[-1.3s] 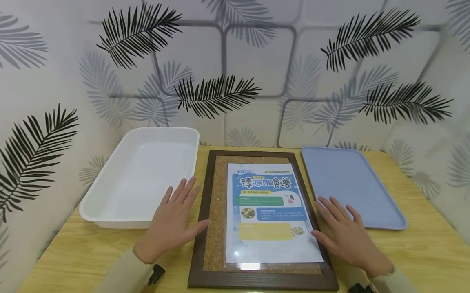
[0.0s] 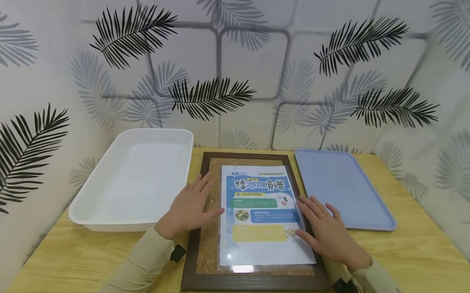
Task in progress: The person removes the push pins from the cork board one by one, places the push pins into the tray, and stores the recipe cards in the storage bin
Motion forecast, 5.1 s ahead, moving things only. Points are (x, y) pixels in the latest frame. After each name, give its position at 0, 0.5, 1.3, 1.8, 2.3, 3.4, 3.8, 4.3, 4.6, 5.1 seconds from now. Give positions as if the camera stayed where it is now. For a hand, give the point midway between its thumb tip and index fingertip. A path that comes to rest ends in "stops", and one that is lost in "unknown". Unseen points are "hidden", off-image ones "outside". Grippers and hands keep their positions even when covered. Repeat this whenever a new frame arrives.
left hand: (221, 189) (222, 181) (230, 181) (234, 181) stops
right hand: (292, 211) (288, 204) (274, 197) (264, 194) (253, 188) (240, 170) (237, 166) stops

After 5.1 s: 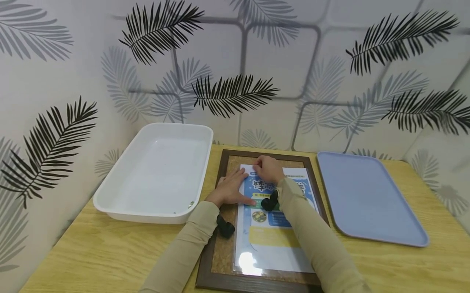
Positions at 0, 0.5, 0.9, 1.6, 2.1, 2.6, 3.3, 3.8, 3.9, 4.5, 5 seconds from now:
small green push pin: hidden hidden hidden hidden hidden hidden (258, 169) (265, 168) (269, 169) (282, 174) (299, 178)
right hand: (254, 165) (255, 166) (255, 166) (255, 166) (256, 168) (255, 167) (259, 167) (266, 168) (269, 169) (282, 173) (296, 176)

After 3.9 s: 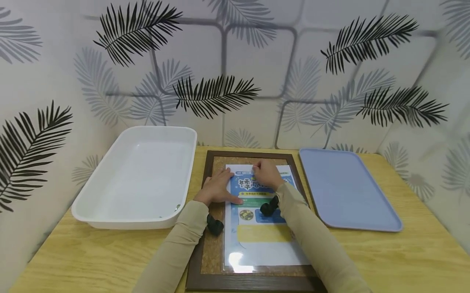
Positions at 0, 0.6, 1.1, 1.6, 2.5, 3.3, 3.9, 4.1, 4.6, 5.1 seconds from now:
small green push pin: (253, 168) (267, 172) (283, 175) (289, 176) (316, 184) (319, 185) hidden hidden hidden hidden
right hand: (253, 167) (266, 170) (280, 173) (287, 174) (314, 184) (314, 186) (297, 184) (295, 184) stops

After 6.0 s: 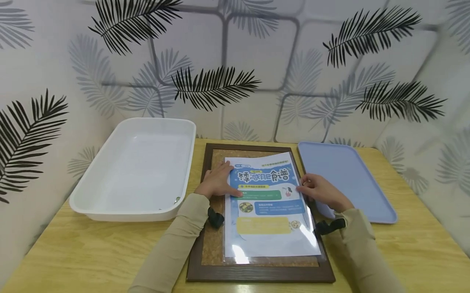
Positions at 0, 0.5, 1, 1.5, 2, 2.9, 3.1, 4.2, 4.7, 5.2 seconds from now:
laminated recipe card: (267, 204) (268, 204) (269, 203) (271, 194) (275, 185) (255, 173) (247, 173) (158, 166) (144, 162) (145, 162)
right hand: (293, 185) (293, 185) (294, 189) (297, 181) (300, 176) (286, 168) (279, 168) (199, 157) (186, 155) (184, 156)

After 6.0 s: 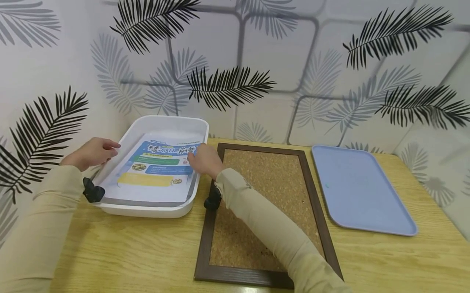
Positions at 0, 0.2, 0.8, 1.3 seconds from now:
left hand: (129, 150) (129, 151) (139, 156) (155, 158)
right hand: (198, 158) (199, 157) (201, 154) (210, 157)

